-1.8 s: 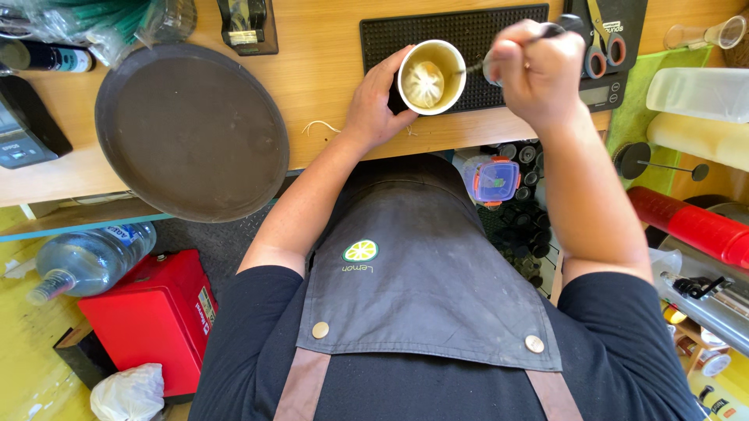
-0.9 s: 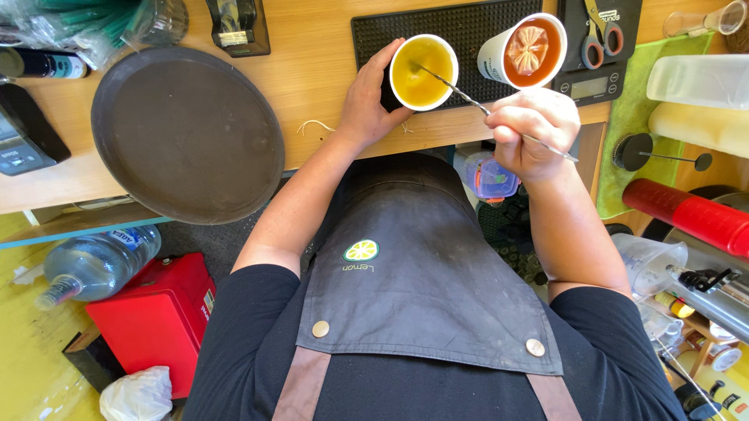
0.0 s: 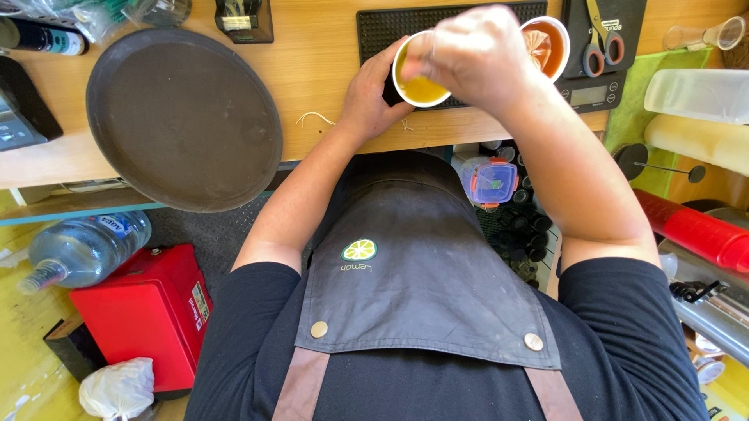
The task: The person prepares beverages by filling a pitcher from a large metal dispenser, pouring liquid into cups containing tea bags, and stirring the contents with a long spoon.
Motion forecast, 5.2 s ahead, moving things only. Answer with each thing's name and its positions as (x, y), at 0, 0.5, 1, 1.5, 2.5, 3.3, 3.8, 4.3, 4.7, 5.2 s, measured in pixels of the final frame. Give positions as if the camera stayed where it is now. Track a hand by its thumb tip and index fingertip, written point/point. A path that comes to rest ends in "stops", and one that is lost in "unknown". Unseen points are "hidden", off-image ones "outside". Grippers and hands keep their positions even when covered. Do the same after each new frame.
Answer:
long twisted metal bar spoon: (424, 61) (519, 79) (510, 114) (497, 100) (496, 39) (514, 110) (506, 90) (433, 82) (490, 40) (543, 98)
right hand: (402, 70)/(418, 56) (540, 62)/(522, 75) (512, 131)/(513, 113) (496, 108)/(502, 107) (504, 13)/(495, 39) (516, 121)/(516, 105) (504, 96)/(511, 99) (421, 93)/(425, 85) (498, 13)/(492, 36) (567, 113)/(557, 92)

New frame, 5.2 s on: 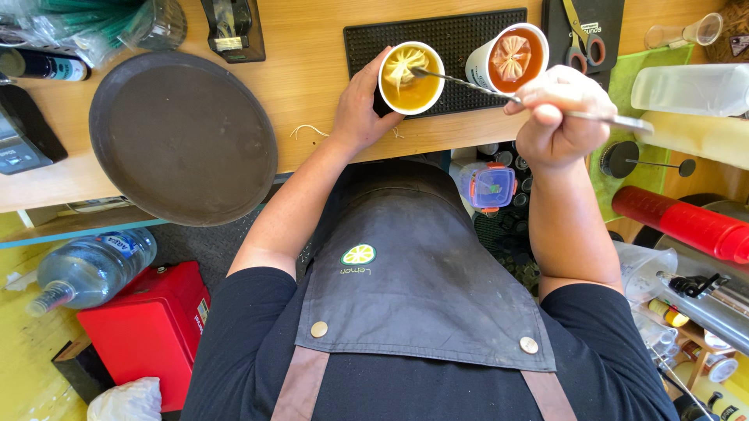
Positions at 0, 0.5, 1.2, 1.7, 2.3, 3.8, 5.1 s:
long twisted metal bar spoon: (520, 101) (476, 113) (413, 85) (485, 56) (504, 110) (469, 53) (494, 99)
yellow tea bag: (405, 67) hidden hidden (406, 75) (401, 72) (415, 86) hidden
right hand: (542, 114)/(534, 95) (462, 119)/(475, 114) (403, 104)/(406, 94) (502, 29)/(492, 47) (510, 125)/(508, 106) (479, 24)/(473, 41) (499, 102)/(500, 105)

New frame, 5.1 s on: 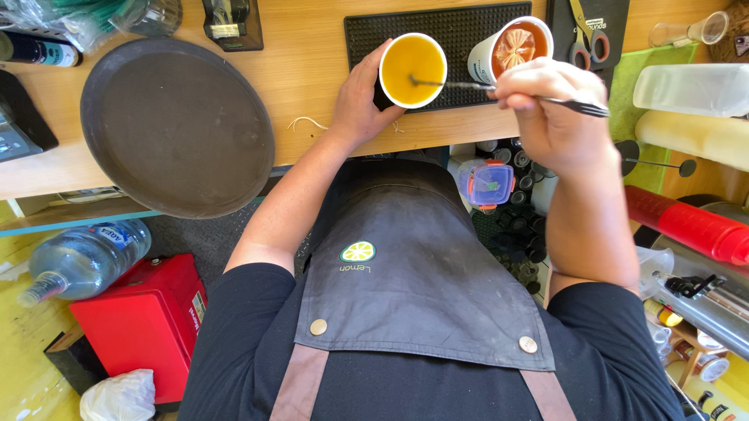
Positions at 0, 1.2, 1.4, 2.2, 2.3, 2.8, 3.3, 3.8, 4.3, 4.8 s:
long twisted metal bar spoon: (496, 88) (531, 77) (518, 93) (500, 86) (480, 98) (461, 39) (527, 94) (512, 106) (550, 67) (544, 58)
yellow tea bag: hidden (410, 57) (409, 61) (414, 70) (415, 71) (417, 76) (413, 61) (415, 65) (417, 68) (419, 71)
left hand: (404, 104)/(390, 43) (405, 102)/(391, 43) (404, 103)/(391, 43) (405, 105)/(391, 44) (404, 104)/(391, 44) (408, 103)/(394, 43) (414, 109)/(394, 41) (393, 142)/(361, 80) (368, 139)/(347, 100) (344, 134)/(352, 99)
right hand: (502, 90)/(502, 94) (566, 73)/(547, 67) (530, 103)/(523, 89) (507, 91)/(507, 93) (478, 105)/(482, 102) (471, 15)/(468, 31) (555, 99)/(541, 85) (504, 105)/(511, 103) (599, 58)/(580, 57) (620, 27)/(593, 36)

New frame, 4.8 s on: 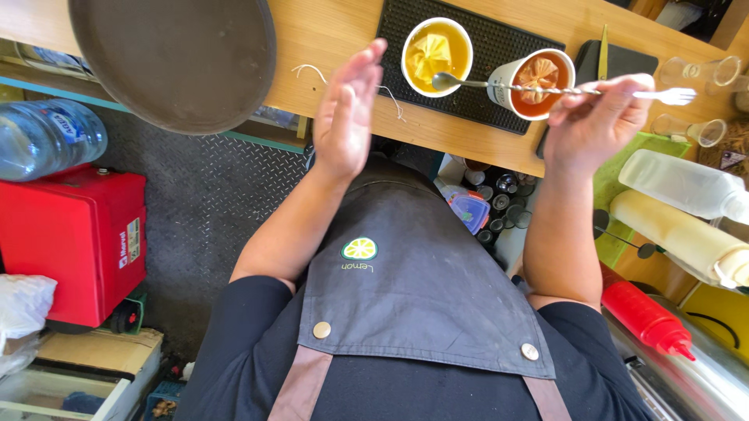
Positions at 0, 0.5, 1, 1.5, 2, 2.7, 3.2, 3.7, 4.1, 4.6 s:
long twisted metal bar spoon: (559, 90) (514, 168) (521, 243) (498, 229) (594, 207) (617, 155) (610, 196) (556, 326) outside outside
left hand: (348, 87)/(368, 55) (358, 40)/(423, 43) (337, 181)/(372, 236) (366, 277)/(365, 280) (394, 242)/(393, 243) (423, 242)/(431, 243) (453, 96)/(499, 104) (525, 163)/(556, 202) (552, 368)/(546, 416) outside
right hand: (636, 85)/(609, 86) (594, 219)/(577, 194) (583, 271)/(561, 259) (509, 239)/(503, 231) (640, 241)/(623, 228) (673, 173)/(653, 171) (671, 228)/(640, 221) (604, 391)/(588, 356) outside outside

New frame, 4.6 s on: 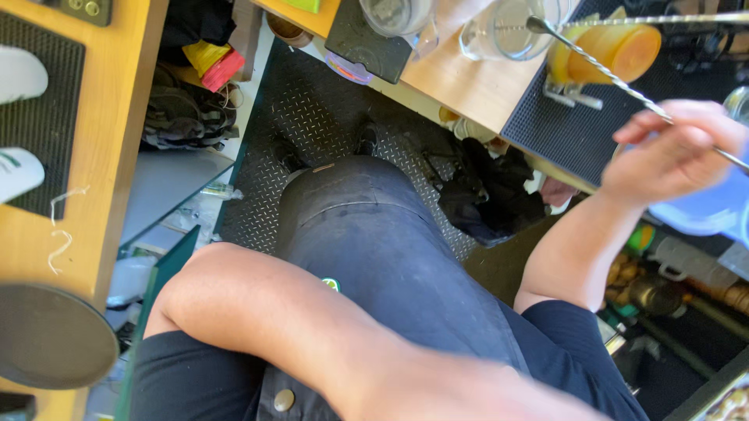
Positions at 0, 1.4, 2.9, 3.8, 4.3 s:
long twisted metal bar spoon: (644, 101) (521, 100) (521, 100) hidden hidden
drawer with teal front: (146, 287) (146, 287) (146, 287) (45, 300) (100, 284)
left hand: (442, 340)/(473, 338) (234, 195)/(253, 171) (256, 146)/(261, 126) (109, 250)/(82, 248) (154, 235)/(153, 243)

